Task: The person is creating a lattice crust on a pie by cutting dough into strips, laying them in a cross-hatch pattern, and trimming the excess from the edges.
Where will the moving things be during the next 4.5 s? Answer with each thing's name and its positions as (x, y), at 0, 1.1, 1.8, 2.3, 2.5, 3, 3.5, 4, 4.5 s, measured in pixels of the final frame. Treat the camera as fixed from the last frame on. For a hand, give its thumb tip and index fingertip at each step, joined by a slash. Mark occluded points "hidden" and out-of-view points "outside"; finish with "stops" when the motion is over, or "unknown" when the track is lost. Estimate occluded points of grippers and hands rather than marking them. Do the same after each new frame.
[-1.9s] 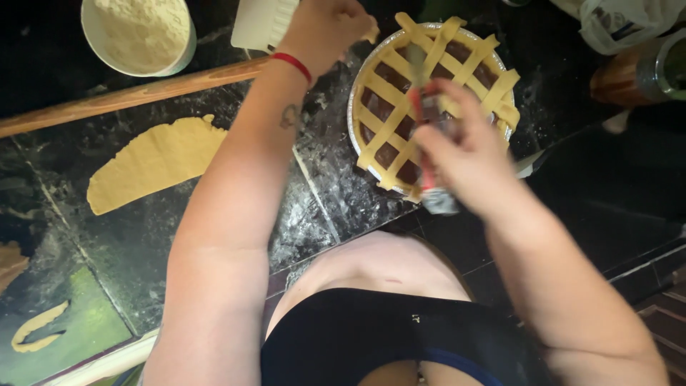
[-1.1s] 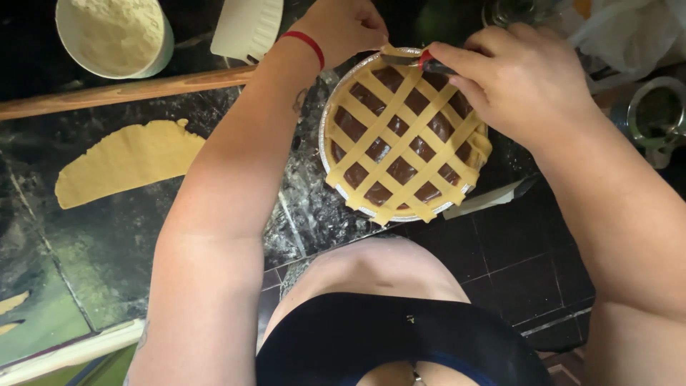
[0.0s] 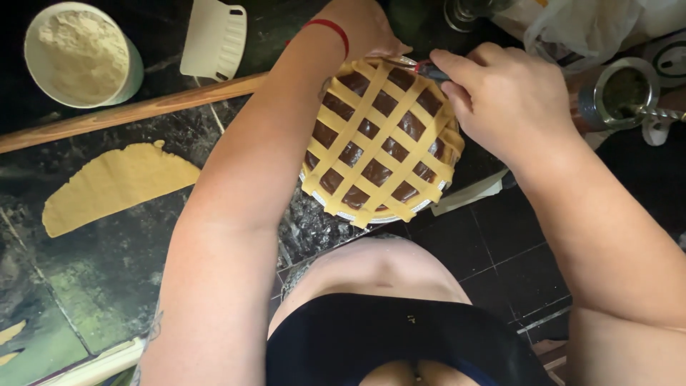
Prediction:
red and black utility knife: (429, 70) (464, 94) (475, 102) (471, 92) (470, 93) (498, 95) (532, 134) (429, 170) (473, 66)
bunch of dough trimmings: hidden hidden (416, 29) hidden hidden hidden hidden (246, 171) (268, 177)
left hand: (394, 47)/(371, 48) (447, 68)/(416, 66) (420, 19)/(420, 27) (392, 44)/(403, 42) (400, 45)/(403, 50) (424, 54)/(410, 58) (409, 11)/(410, 25) (253, 171)/(258, 167) (284, 173)/(299, 168)
right hand: (455, 83)/(440, 55) (480, 114)/(479, 78) (489, 120)/(488, 86) (485, 112)/(483, 77) (485, 110)/(480, 75) (509, 116)/(509, 79) (539, 157)/(543, 117) (448, 197)/(439, 153) (457, 92)/(460, 74)

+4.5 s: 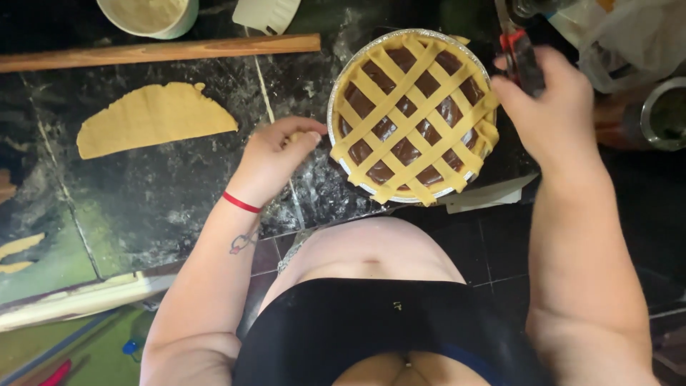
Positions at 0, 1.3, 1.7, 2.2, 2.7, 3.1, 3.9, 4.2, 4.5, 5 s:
red and black utility knife: (520, 56) (360, 174) (392, 210) (373, 186) (408, 200) (410, 211) (405, 206) (413, 210) (437, 206) (421, 216)
bunch of dough trimmings: (294, 137) hidden (50, 196) stops
bunch of dough trimmings: hidden hidden hidden hidden (300, 152) (314, 177) (338, 219) (339, 218) (338, 217) (343, 212)
left hand: (313, 133)/(326, 132) (79, 186)/(56, 186) (233, 184)/(238, 168) (332, 167)/(332, 167) (302, 155)/(306, 143) (318, 157)/(320, 157) (357, 188)/(359, 190) (357, 185)/(357, 188) (349, 187)/(353, 189) (344, 186)/(351, 184)
right hand: (498, 80)/(504, 63) (356, 201)/(361, 190) (396, 238)/(394, 183) (388, 213)/(370, 168) (422, 229)/(405, 177) (428, 237)/(403, 190) (423, 225)/(396, 185) (439, 229)/(405, 191) (462, 228)/(430, 187) (443, 235)/(409, 194)

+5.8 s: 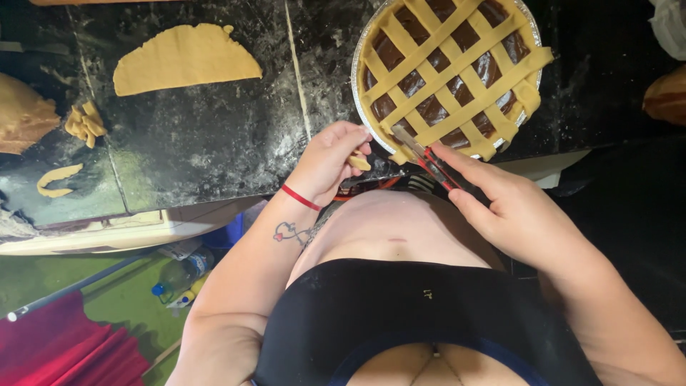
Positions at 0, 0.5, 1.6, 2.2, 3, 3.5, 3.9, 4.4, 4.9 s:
red and black utility knife: (434, 166) (434, 177) (576, 98) (566, 12) (462, 125) (443, 123) (479, 126) (473, 137) (528, 126)
lattice pie in foil pan: (447, 71) (447, 71) (447, 71) (443, 70) (463, 40) stops
bunch of dough trimmings: (358, 162) (360, 164) (364, 178) hidden hidden (354, 117) (358, 106) (388, 141) (386, 140)
left hand: (365, 129)/(370, 139) (363, 136)/(368, 145) (376, 157)/(367, 167) (378, 134)/(378, 146) (390, 94)/(379, 96) (393, 112)/(383, 122) (363, 115)/(366, 113) (423, 138)/(399, 145) (422, 130)/(412, 145)
right hand: (454, 196)/(434, 145) (455, 202)/(432, 156) (577, 131)/(574, 84) (573, 32)/(562, 7) (483, 146)/(461, 99) (466, 142)/(441, 100) (511, 148)/(481, 104) (501, 154)/(467, 114) (559, 145)/(520, 98)

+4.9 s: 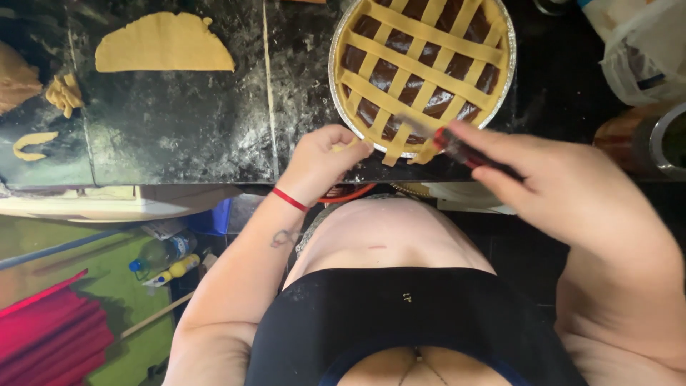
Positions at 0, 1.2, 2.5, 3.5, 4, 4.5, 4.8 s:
red and black utility knife: (459, 150) (513, 35) (364, 121) (374, 147) (388, 166) (406, 168) (412, 172)
bunch of dough trimmings: (338, 147) (195, 108) stops
left hand: (369, 142)/(360, 155) (327, 98)/(335, 85) (319, 96)/(319, 86) (329, 127)/(326, 122) (335, 127)/(327, 130) (326, 131)/(324, 136) (318, 145)/(310, 138)
right hand: (482, 172)/(456, 123) (521, 56)/(516, 42) (375, 146)/(370, 103) (393, 172)/(375, 125) (406, 188)/(389, 146) (428, 193)/(410, 148) (438, 195)/(416, 153)

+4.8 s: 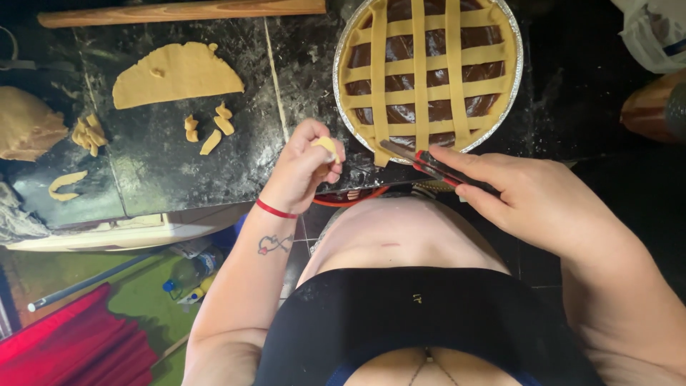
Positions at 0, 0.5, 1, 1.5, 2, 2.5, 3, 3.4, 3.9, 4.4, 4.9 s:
red and black utility knife: (434, 167) (421, 154) (430, 161) (439, 161) (429, 156) (404, 158) (400, 159) (398, 166) (399, 157) (398, 167) (429, 163)
bunch of dough trimmings: (325, 145) (333, 141) (331, 151) (323, 144) (323, 146) (325, 143) (326, 169) (327, 165) (327, 160) (325, 162) (337, 166)
left hand: (335, 152)/(327, 145) (360, 131)/(353, 141) (356, 137)/(356, 144) (339, 142)/(344, 130) (348, 137)/(349, 132) (348, 133)/(349, 132) (345, 135)/(349, 133) (344, 136)/(350, 134) (343, 134)/(349, 132) (342, 138)/(345, 136) (365, 160)/(367, 160)
right hand: (464, 188)/(436, 148) (448, 177)/(421, 135) (457, 180)/(429, 143) (466, 180)/(438, 141) (454, 179)/(428, 136) (428, 178)/(402, 135) (424, 181)/(401, 139) (426, 186)/(400, 142) (425, 180)/(402, 138) (424, 188)/(398, 145) (460, 180)/(428, 149)

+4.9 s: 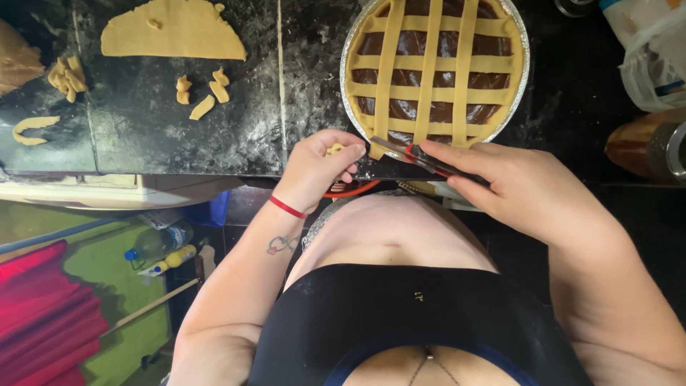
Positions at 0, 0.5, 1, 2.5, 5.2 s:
red and black utility knife: (426, 160) (432, 169) (545, 122) (434, 181) (550, 84)
bunch of dough trimmings: (334, 149) (356, 153) (252, 97) (186, 94) hidden
left hand: (362, 149)/(364, 149) (384, 153)/(378, 155) (249, 102)/(257, 98) (373, 155)/(370, 140) unknown
right hand: (454, 181)/(427, 146) (465, 190)/(440, 155) (554, 162)/(566, 119) (441, 207)/(438, 168) outside

